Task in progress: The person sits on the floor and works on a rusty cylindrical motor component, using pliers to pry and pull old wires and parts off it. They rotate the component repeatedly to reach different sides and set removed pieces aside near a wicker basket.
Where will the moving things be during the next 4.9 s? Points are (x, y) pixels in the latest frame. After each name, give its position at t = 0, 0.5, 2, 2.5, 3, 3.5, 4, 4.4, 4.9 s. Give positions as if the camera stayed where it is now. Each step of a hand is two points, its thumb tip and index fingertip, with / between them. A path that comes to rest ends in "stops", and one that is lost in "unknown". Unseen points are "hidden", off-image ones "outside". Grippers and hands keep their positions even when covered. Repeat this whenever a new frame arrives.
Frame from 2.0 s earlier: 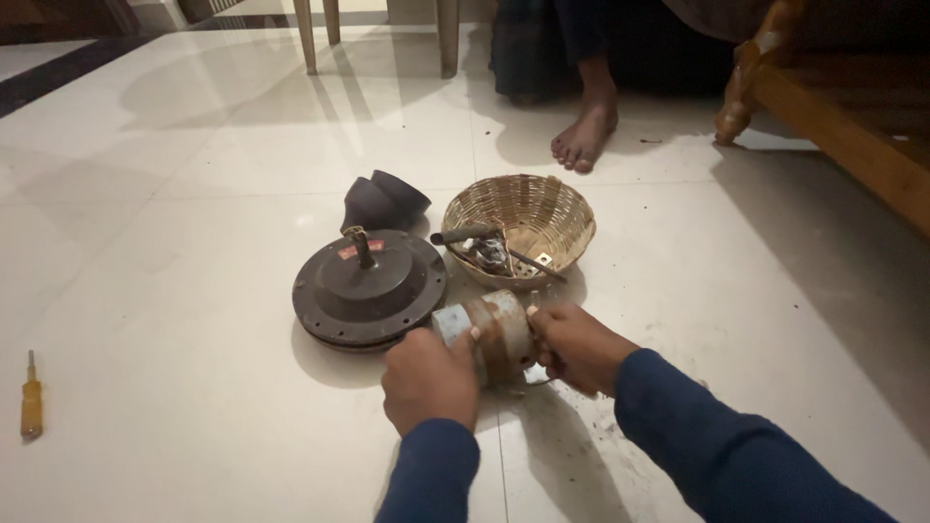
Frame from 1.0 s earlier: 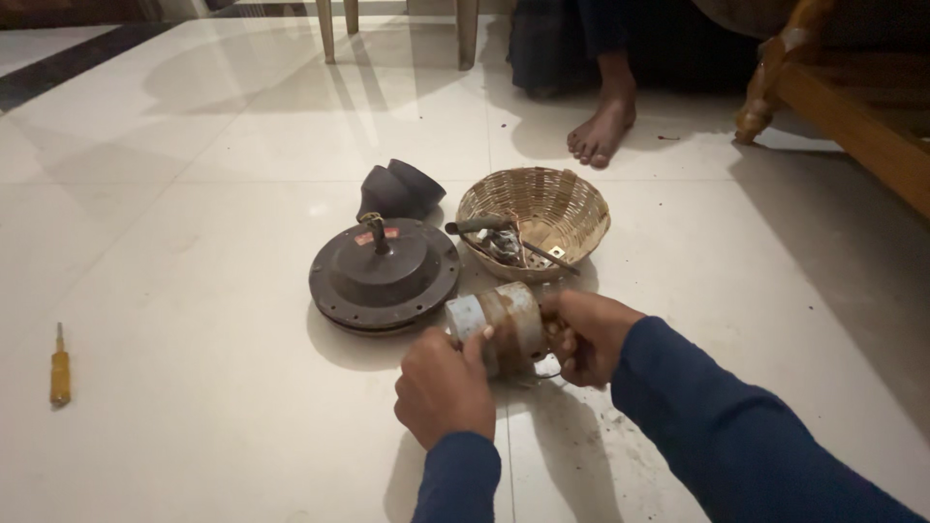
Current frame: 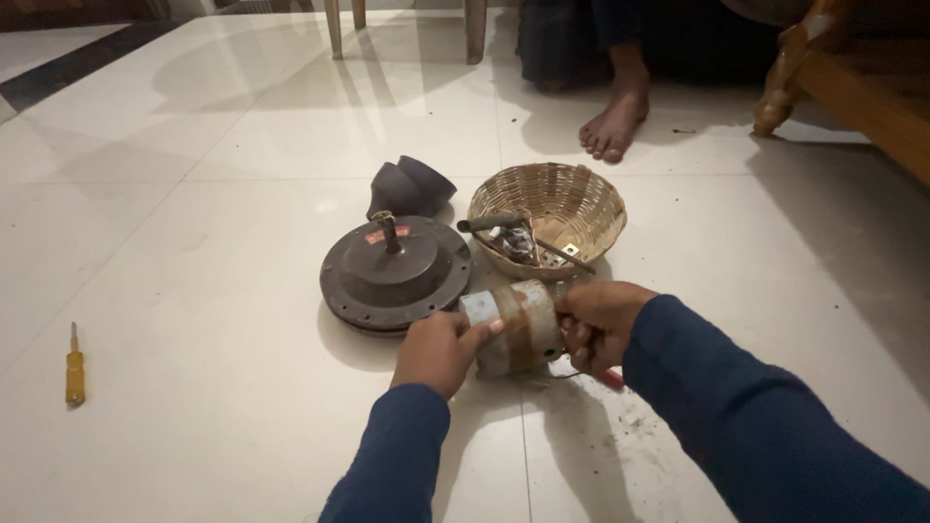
right hand: (554, 308)/(565, 317) (560, 305)/(563, 324) (558, 308)/(568, 321) (560, 303)/(581, 332) (556, 311)/(577, 322) (560, 301)/(556, 325) (560, 300)/(579, 333) (559, 309)/(579, 317) (561, 299)/(561, 333)

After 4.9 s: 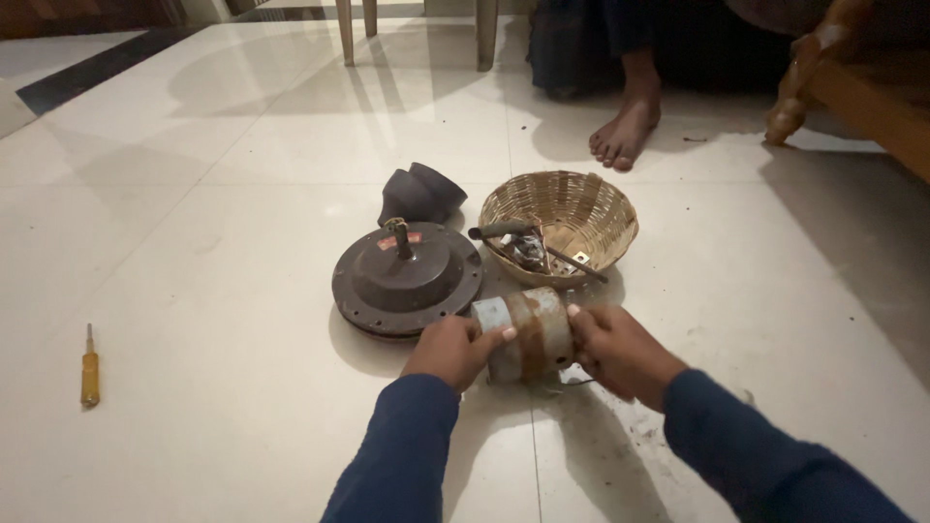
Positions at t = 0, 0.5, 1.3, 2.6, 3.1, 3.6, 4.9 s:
right hand: (572, 307)/(572, 341) (574, 307)/(591, 341) (573, 311)/(579, 339) (573, 309)/(582, 342) (573, 309)/(586, 341) (579, 305)/(579, 317) (579, 309)/(586, 322)

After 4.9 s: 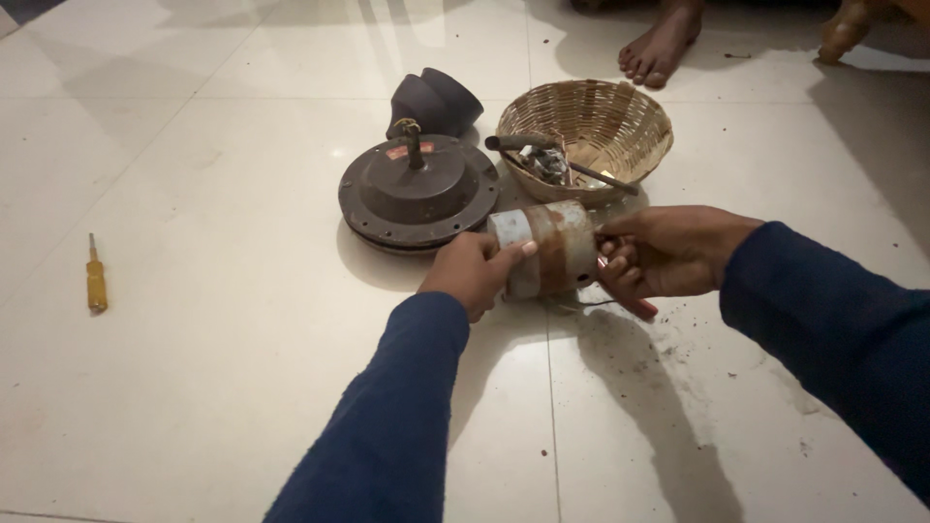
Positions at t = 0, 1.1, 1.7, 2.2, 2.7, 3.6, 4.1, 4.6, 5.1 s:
right hand: (602, 226)/(609, 239) (595, 232)/(592, 242) (601, 232)/(607, 259) (600, 231)/(612, 258) (604, 223)/(616, 264) (603, 229)/(601, 254) (601, 227)/(608, 260) (601, 224)/(608, 257) (598, 228)/(616, 255)

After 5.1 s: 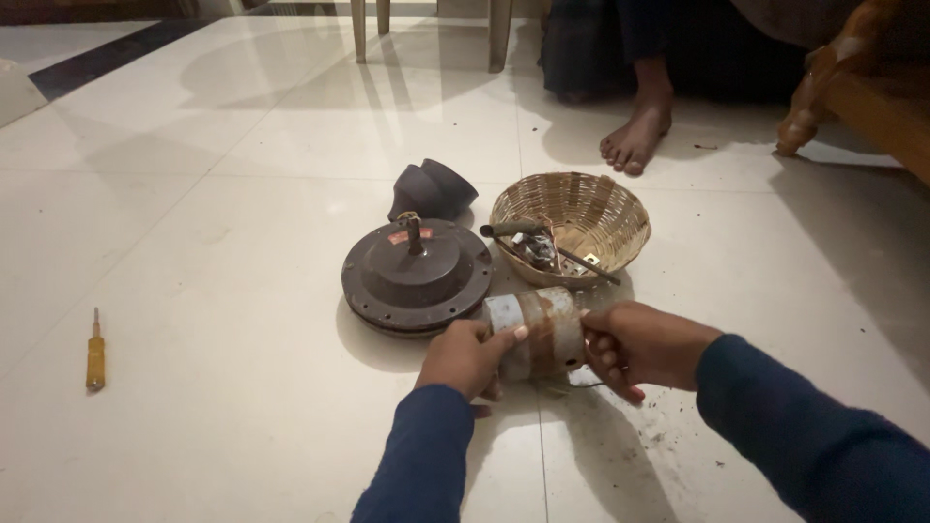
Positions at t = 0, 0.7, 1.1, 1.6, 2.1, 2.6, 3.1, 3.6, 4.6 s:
left hand: (522, 329)/(504, 361) (522, 324)/(507, 346) (522, 324)/(506, 346) (523, 322)/(506, 344) (521, 324)/(507, 346) (520, 328)/(511, 342) stops

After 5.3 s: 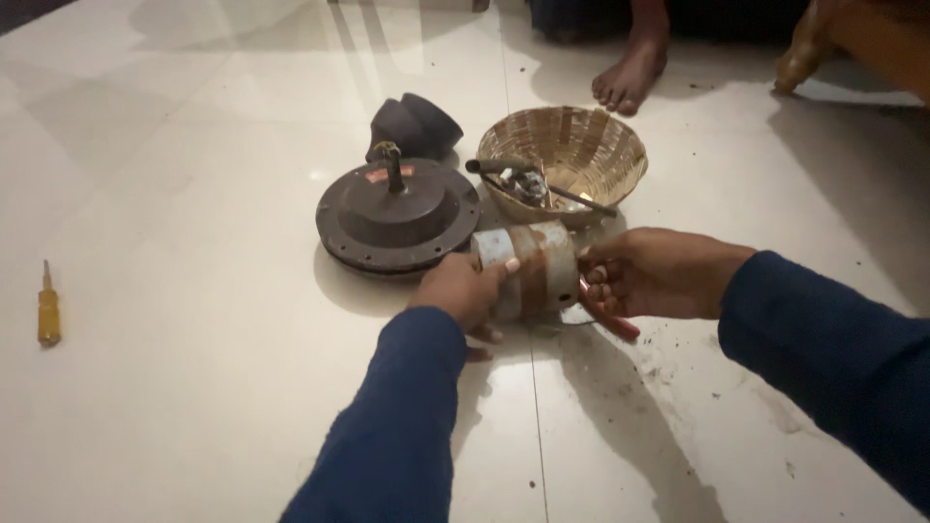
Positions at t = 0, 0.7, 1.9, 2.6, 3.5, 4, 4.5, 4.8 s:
left hand: (513, 261)/(500, 279) (512, 264)/(499, 292) (516, 265)/(478, 293) (517, 263)/(476, 270) (514, 266)/(482, 287) (512, 261)/(489, 276) (512, 260)/(486, 271) (514, 264)/(484, 268)

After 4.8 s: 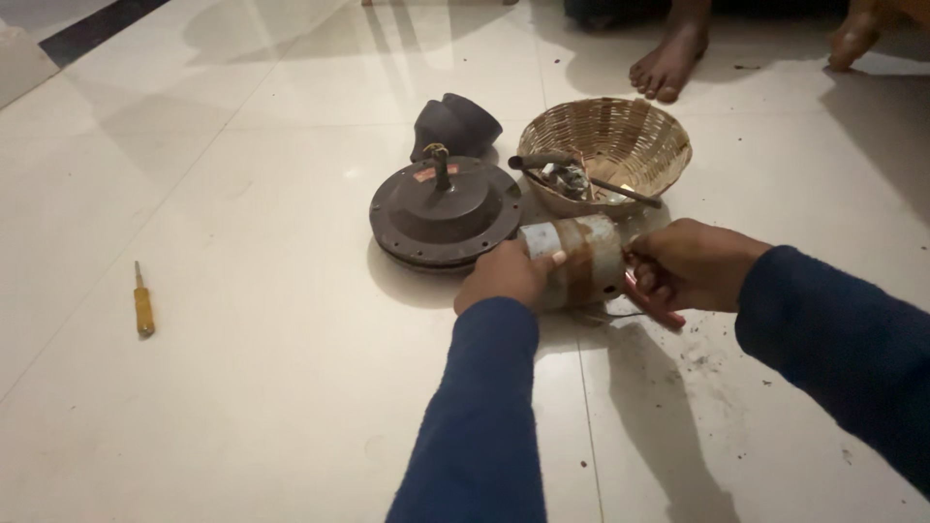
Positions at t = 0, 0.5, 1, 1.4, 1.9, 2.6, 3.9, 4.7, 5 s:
right hand: (635, 242)/(630, 266) (639, 240)/(627, 272) (639, 235)/(631, 260) (643, 239)/(629, 249) (637, 235)/(632, 258) (638, 237)/(634, 262) (640, 236)/(634, 256) (634, 231)/(637, 255) (634, 235)/(630, 247)

